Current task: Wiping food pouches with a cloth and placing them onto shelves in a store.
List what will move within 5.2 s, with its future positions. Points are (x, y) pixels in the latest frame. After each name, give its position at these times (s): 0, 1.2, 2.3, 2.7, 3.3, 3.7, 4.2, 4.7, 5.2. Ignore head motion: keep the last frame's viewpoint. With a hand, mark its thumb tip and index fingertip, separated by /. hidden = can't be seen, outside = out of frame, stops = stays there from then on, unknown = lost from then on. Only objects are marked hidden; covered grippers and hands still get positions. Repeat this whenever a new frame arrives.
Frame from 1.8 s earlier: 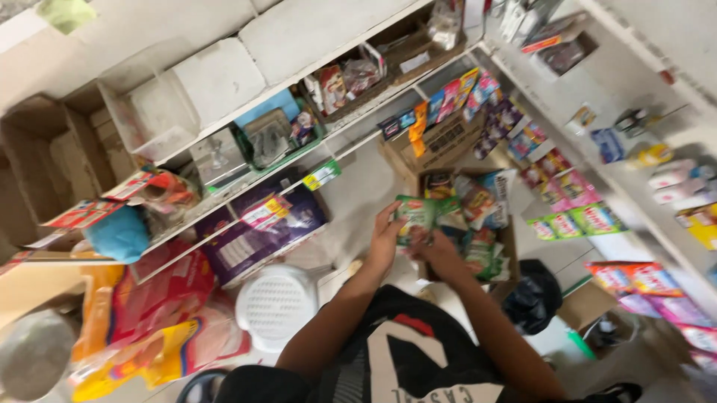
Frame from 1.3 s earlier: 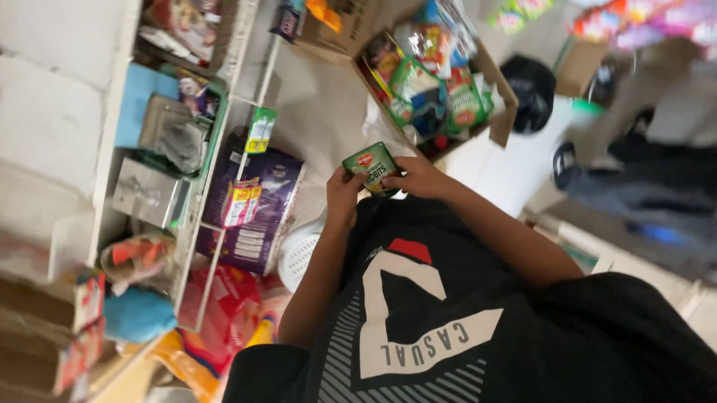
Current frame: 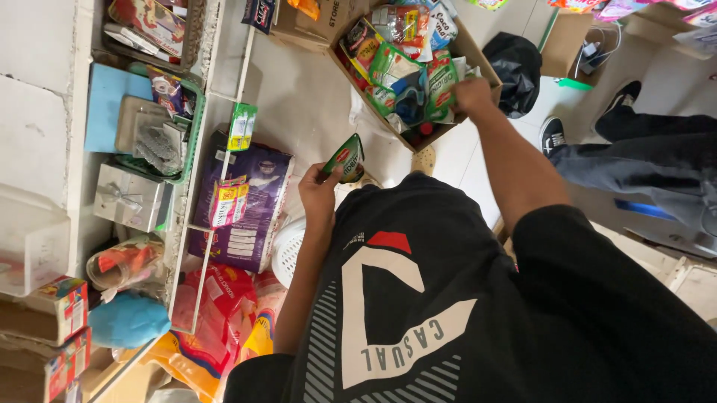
small green pineapple tidbits pouch: (345, 159) (243, 111) hidden hidden hidden hidden hidden hidden hidden
green Del Monte tomato sauce pouch: (441, 86) hidden hidden hidden hidden hidden (431, 153) (415, 145) (411, 132)
left hand: (339, 168)/(337, 166) (235, 136)/(210, 119) unknown
right hand: (462, 99)/(465, 95) (273, 129)/(265, 98) unknown

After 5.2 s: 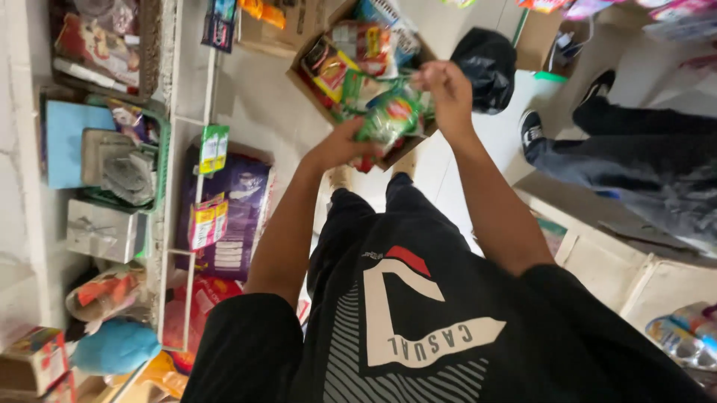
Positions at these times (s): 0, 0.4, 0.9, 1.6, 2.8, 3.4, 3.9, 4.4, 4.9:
green Del Monte tomato sauce pouch: (390, 119) (322, 116) (298, 121) (419, 225) (481, 191) (493, 172) (476, 202) (426, 183) (433, 181)
blue and grey cloth: (392, 118) (403, 104) (406, 104) (452, 213) (501, 197) (512, 177) (493, 211) (414, 226) (412, 205)
left hand: (378, 156)/(380, 143) (319, 128)/(322, 112) (288, 124)/(304, 110) (426, 198)/(439, 170) unknown
right hand: (413, 99)/(422, 94) (393, 128)/(400, 129) (406, 106)/(419, 111) (474, 225)/(527, 195) (479, 200)/(496, 177) (493, 180)/(508, 158) (469, 208)/(502, 192) (408, 233)/(426, 218) (410, 216)/(421, 204)

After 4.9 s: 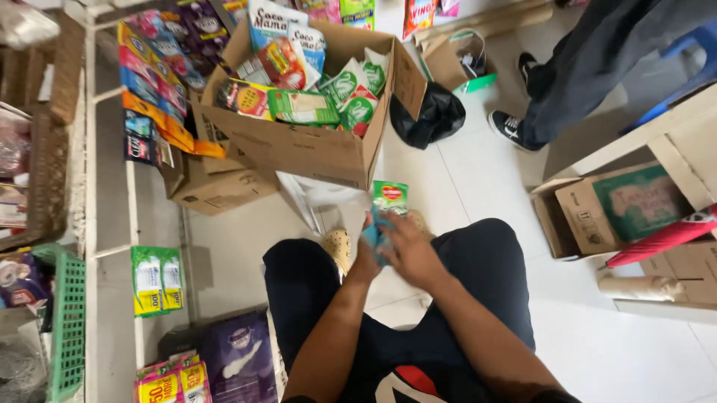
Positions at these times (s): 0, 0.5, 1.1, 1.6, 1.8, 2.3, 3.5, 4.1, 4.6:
green Del Monte tomato sauce pouch: (390, 208) (395, 203) (408, 211) (409, 208) (395, 208) (390, 206) (396, 201) (402, 205) (393, 200)
blue and grey cloth: (376, 235) (382, 217) (394, 214) (395, 229) (403, 217) (397, 211) (383, 227) stops
left hand: (365, 204)/(382, 212) (369, 211)/(388, 203) (380, 206)/(398, 210) (377, 208)/(397, 202) (366, 204)/(388, 197) (361, 204)/(382, 194) (369, 199)/(391, 199) (370, 205)/(398, 205) (358, 200)/(391, 196)
right hand: (382, 249)/(384, 226) (394, 236)/(384, 216) (402, 222)/(399, 210) (405, 221)/(401, 212) (410, 218)/(410, 207) (395, 225)/(392, 213) (389, 239)/(383, 231) (388, 241)/(386, 229) (387, 246)/(379, 220)

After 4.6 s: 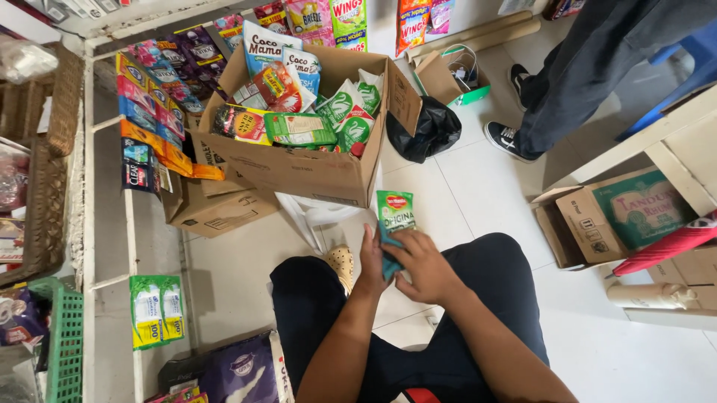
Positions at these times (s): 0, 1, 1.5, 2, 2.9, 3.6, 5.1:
green Del Monte tomato sauce pouch: (395, 222) (394, 226) (391, 224) (386, 222) (407, 233) (391, 224) (406, 235)
blue and grey cloth: (390, 251) (399, 229) (398, 227) (399, 233) (413, 227) (391, 253) (424, 218)
left hand: (361, 224)/(394, 217) (359, 225)/(386, 212) (355, 224)/(381, 207) (356, 224)/(378, 207) (381, 227)/(401, 217) (369, 224)/(388, 220) (394, 233)/(399, 217)
right hand: (393, 270)/(384, 243) (403, 251)/(407, 224) (402, 251)/(402, 223) (404, 256)/(399, 232) (416, 242)/(416, 221) (396, 272)/(391, 248) (423, 234)/(432, 215)

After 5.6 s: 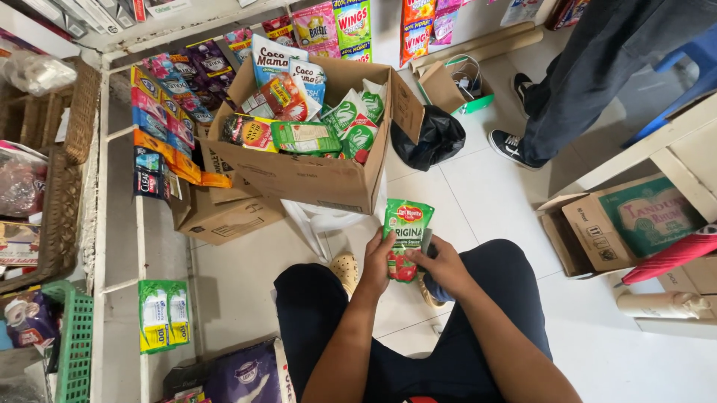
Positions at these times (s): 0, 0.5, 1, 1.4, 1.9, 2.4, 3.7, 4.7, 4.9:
green Del Monte tomato sauce pouch: (404, 238) (390, 239) (401, 245) (397, 246) (413, 255) (396, 238) (374, 241) (367, 237) (367, 237)
blue and grey cloth: (428, 246) (409, 251) (410, 242) (406, 247) (433, 231) (402, 255) (393, 279) (388, 283) (387, 282)
left hand: (394, 234)/(398, 226) (389, 228)/(403, 233) (392, 232)/(406, 229) (380, 232)/(399, 225) (399, 235)/(419, 231) (374, 231)/(397, 222) (345, 229)/(377, 218) (354, 227)/(376, 219) (356, 228)/(377, 220)
right hand: (402, 257)/(409, 250) (400, 269)/(401, 244) (414, 252)/(418, 233) (404, 269)/(402, 248) (427, 243)/(433, 225) (403, 274)/(401, 253) (399, 282)/(396, 261) (396, 290)/(385, 272) (395, 289)/(384, 270)

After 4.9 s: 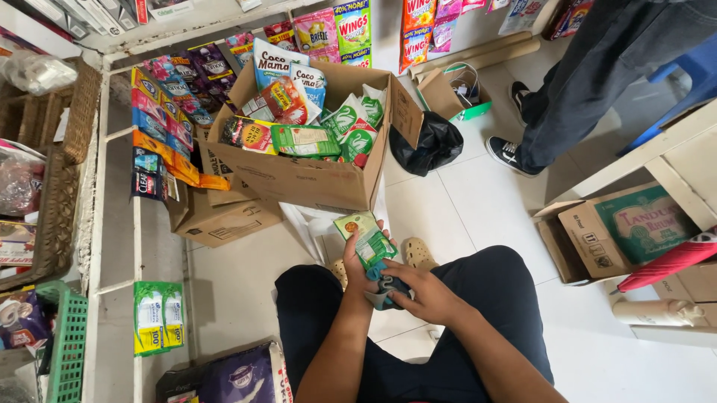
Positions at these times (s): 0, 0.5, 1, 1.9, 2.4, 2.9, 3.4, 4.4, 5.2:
green Del Monte tomato sauce pouch: (366, 241) (363, 240) (368, 241) (368, 240) (383, 243) stops
blue and grey cloth: (387, 285) (388, 285) (385, 289) (415, 294) (409, 292) (410, 289) (406, 298) (407, 308) (405, 300)
left hand: (356, 231)/(377, 223) (354, 231)/(375, 222) (360, 230)/(381, 225) (360, 230)/(379, 223) (377, 233)/(399, 227) (375, 234)/(394, 227) (376, 233)/(399, 228) (369, 226)/(401, 225) (364, 227)/(397, 225)
right hand: (394, 293)/(383, 274) (391, 292)/(384, 275) (390, 301)/(380, 283) (403, 275)/(412, 279) (402, 269)/(412, 276) (405, 267)/(410, 279) (398, 273)/(404, 287) (394, 284)/(398, 293) (395, 283)/(401, 286)

